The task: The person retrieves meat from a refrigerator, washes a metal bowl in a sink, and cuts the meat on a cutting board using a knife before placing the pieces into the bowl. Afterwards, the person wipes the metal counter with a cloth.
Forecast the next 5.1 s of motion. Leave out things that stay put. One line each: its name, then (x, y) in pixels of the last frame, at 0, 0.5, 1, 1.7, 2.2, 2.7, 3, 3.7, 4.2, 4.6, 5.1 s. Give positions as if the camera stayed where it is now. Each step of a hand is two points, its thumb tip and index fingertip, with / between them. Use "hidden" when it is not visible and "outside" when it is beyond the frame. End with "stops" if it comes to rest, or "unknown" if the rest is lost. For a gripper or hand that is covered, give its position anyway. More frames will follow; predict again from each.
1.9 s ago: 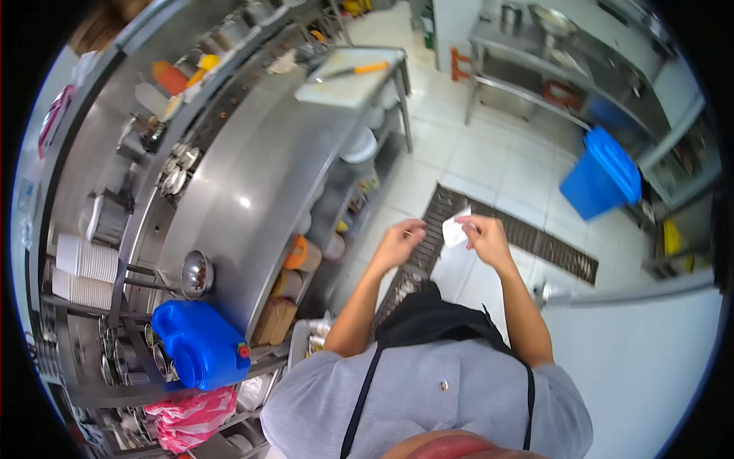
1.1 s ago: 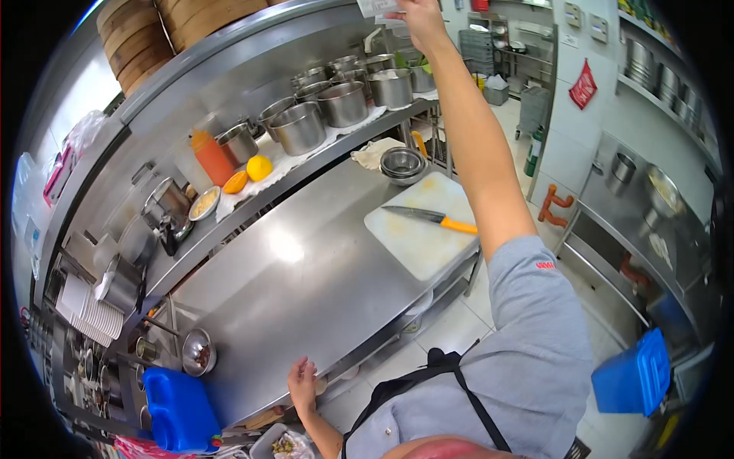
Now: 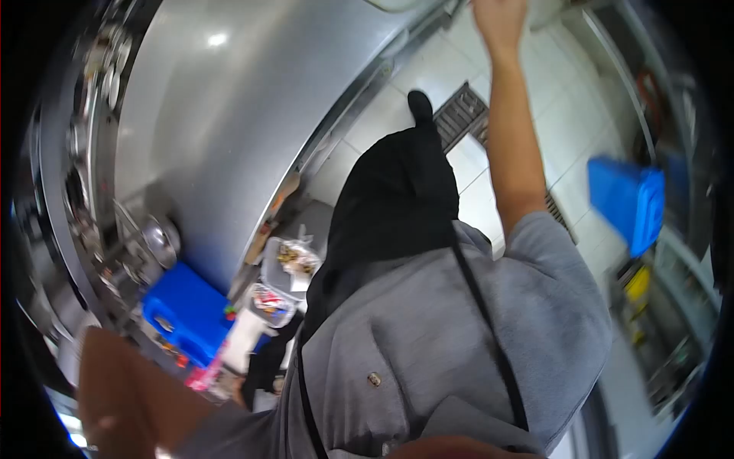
white plate: hidden (380, 30) (381, 49) (371, 107) (229, 30) (216, 35) stops
white bowl: hidden hidden hidden hidden hidden (287, 124) (301, 128) (338, 138) (447, 112) (416, 125) (415, 110)
white paper doily: hidden hidden hidden hidden hidden hidden hidden (67, 397) (63, 315) (52, 308) (49, 308)
right hand: outside (400, 45)/(410, 44) (391, 30)/(395, 26) (406, 85)/(410, 67) (392, 101)/(393, 94) (264, 125)/(267, 119) (255, 143)/(257, 133) (344, 123)/(350, 101) (481, 135)/(493, 110) (448, 145)/(461, 115) (451, 129)/(462, 103)

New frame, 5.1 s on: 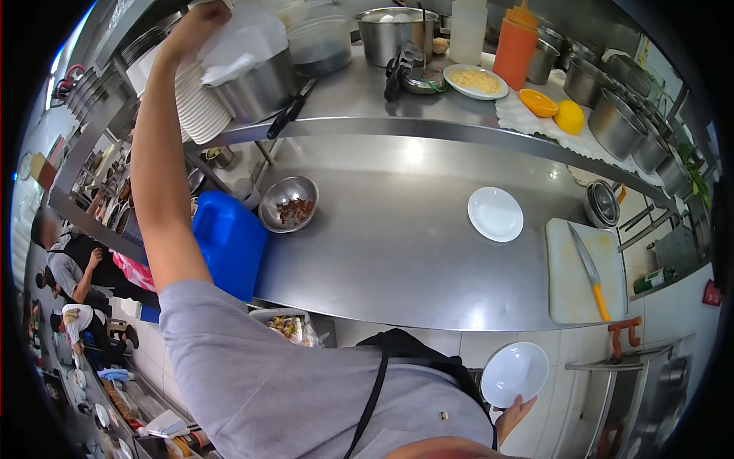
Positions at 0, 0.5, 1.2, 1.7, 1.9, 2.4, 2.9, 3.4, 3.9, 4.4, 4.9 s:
white plate: (495, 215) (495, 215) (495, 215) (495, 215) (495, 215) (491, 222) (493, 218) (505, 196) (502, 219) (502, 219) hidden
white bowl: (514, 374) (523, 368) (538, 311) (509, 204) (507, 205) (503, 202) (503, 203) (513, 183) (504, 201) (492, 244) (491, 250)
white paper doily: (243, 38) (293, 68) (507, 217) hidden hidden hidden hidden hidden hidden hidden hidden
left hand: (226, 25)/(226, 27) (309, 39)/(292, 18) (510, 250)/(514, 228) (495, 243)/(493, 225) (492, 244)/(494, 226) (483, 209)/(473, 208) (497, 223)/(480, 216) (510, 201)/(493, 193) (492, 215)/(490, 207) (471, 260)/(472, 249) (468, 267)/(470, 256)
right hand: (522, 396)/(533, 389) (528, 389)/(542, 385) (545, 333)/(554, 326) (520, 228)/(519, 227) (519, 227)/(521, 227) (528, 225)/(529, 230) (526, 224)/(523, 228) (574, 284)/(575, 278) (610, 117)/(601, 103) (596, 123)/(590, 123) (603, 120)/(593, 114)

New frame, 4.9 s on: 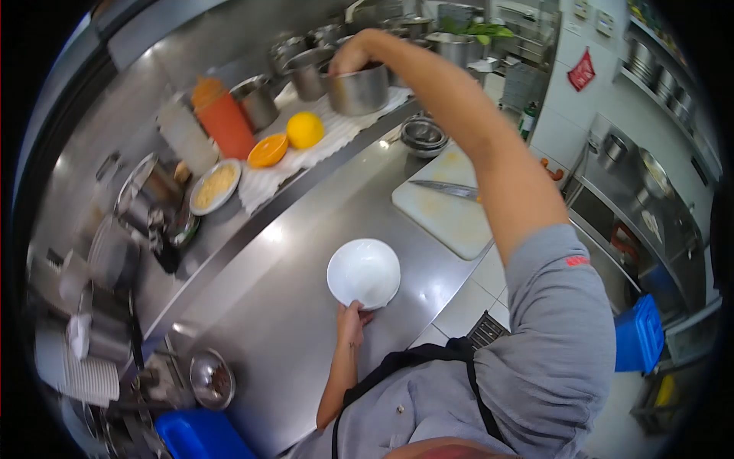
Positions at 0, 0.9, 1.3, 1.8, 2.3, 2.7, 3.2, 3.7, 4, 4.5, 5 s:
white bowl: (364, 274) (363, 274) (363, 274) (363, 274) (363, 273) (362, 280) (346, 232) (361, 214) hidden hidden hidden
handful of white food pieces: hidden hidden (347, 64) (351, 56) (358, 194) (364, 280) (348, 241) hidden hidden hidden hidden
left hand: (360, 305)/(355, 294) (359, 304)/(352, 292) (360, 302)/(352, 291) (360, 303)/(353, 293) (360, 304)/(353, 294) (372, 307)/(359, 301) (348, 250)/(341, 241) (371, 245)/(364, 244) (533, 308)/(535, 298) (601, 312)/(601, 308) (666, 365)/(666, 364)
right hand: (341, 92)/(333, 95) (347, 89)/(337, 88) (346, 71)/(329, 69) (339, 52)/(326, 44) (370, 68)/(359, 54) (364, 290)/(355, 282) (480, 297)/(482, 293) (562, 415)/(565, 407) (592, 384)/(600, 374) (601, 428)/(598, 432) (618, 445)/(617, 447)

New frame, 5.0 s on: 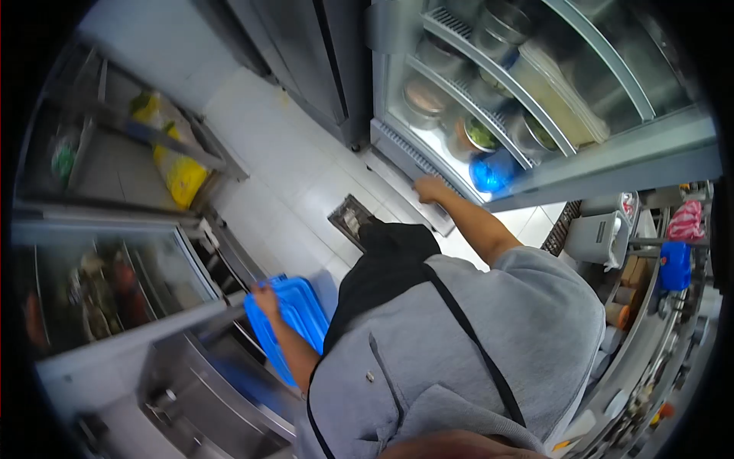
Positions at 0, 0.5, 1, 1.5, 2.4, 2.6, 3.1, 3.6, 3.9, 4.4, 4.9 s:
glass refrigerator door: (528, 86) (474, 76) (437, 54) (519, 329) (623, 249) stops
small pale raw meat pieces: hidden hidden hidden hidden hidden hidden (526, 21) (527, 19) (531, 19) (540, 30) (529, 26)
left hand: (267, 282)/(260, 280) (246, 201)/(244, 195) (242, 142)/(242, 137) (407, 18)/(419, 12) (388, 52)/(400, 34) (332, 70)/(337, 54) (305, 74)/(313, 56) (274, 76)/(280, 58) (279, 95)/(286, 77) (274, 103)/(278, 87) (276, 108)/(279, 94)
right hand: (424, 195)/(417, 187) (365, 34)/(373, 25) (323, 71)/(333, 62) (324, 267)/(359, 260) (506, 23)/(507, 19) (512, 22)/(513, 17) (518, 19)/(520, 14) (526, 12)/(532, 13) (519, 16)/(525, 14) (546, 18)/(542, 18) (520, 20)/(525, 23)

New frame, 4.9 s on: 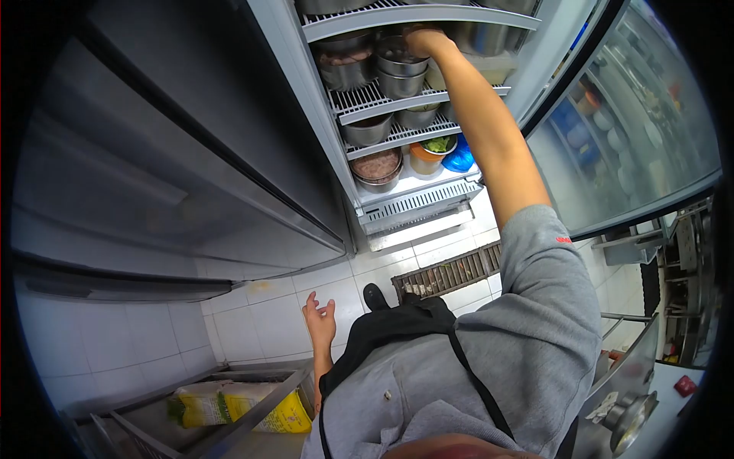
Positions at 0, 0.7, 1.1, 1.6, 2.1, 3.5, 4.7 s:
small pale raw meat pieces: (409, 44) (411, 36) (552, 159) (668, 216) (668, 218) hidden hidden
steel refrigerator door: (126, 283) (126, 283) (126, 283) (126, 283) (126, 283) (123, 309) (90, 350)
left hand: (331, 302)/(313, 292) (332, 296)/(315, 285) (338, 298)/(327, 288) (294, 359)/(283, 360) (251, 318)/(237, 312) (83, 294)/(79, 307) (87, 387)/(87, 390)
right hand: (401, 45)/(402, 43) (409, 23)/(403, 24) (555, 157)/(556, 151) (670, 207)/(671, 200) (669, 209)/(673, 204) (558, 326)/(580, 323) (215, 298)/(219, 299)

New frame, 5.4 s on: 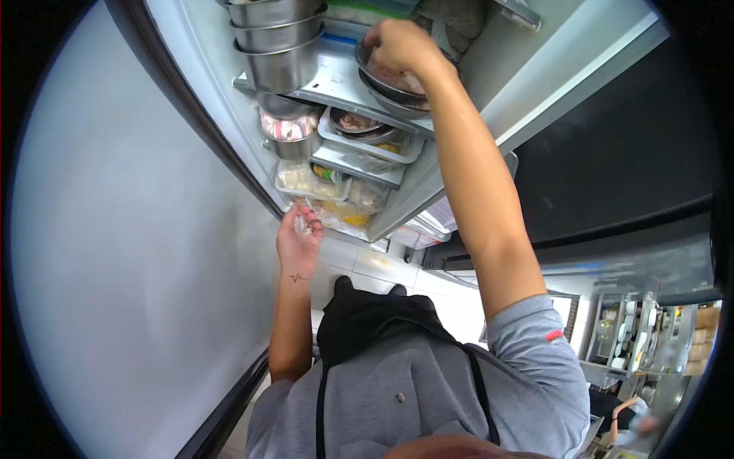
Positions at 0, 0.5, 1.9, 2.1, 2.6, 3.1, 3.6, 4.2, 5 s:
small pale raw meat pieces: (303, 224) (299, 206) (305, 199) (312, 183) (314, 188) (316, 218) (307, 269) (316, 336) hidden
steel refrigerator door: (132, 252) (132, 252) (132, 252) (132, 252) (132, 252) (132, 252) (132, 252) (194, 290) (329, 277)
pale pink raw meat slice: hidden hidden (402, 33) (369, 48) (316, 186) (316, 216) (309, 267) (316, 335) hidden
pale pink raw meat slice: hidden hidden hidden hidden hidden hidden (365, 31) (318, 334) hidden
left hand: (292, 206)/(301, 211) (294, 187)/(300, 189) (299, 180)/(305, 183) (303, 161)/(317, 161) (311, 164)/(319, 168) (315, 195)/(316, 200) (296, 244)/(307, 245) (312, 322)/(318, 320) (384, 270)/(392, 273)
right hand: (382, 50)/(377, 41) (405, 36)/(403, 33) (409, 32)/(407, 27) (380, 53)/(368, 43) (408, 69)/(413, 65) (389, 62)/(400, 62) (370, 33)/(366, 32) (427, 294)/(417, 285) (488, 375)/(489, 369)

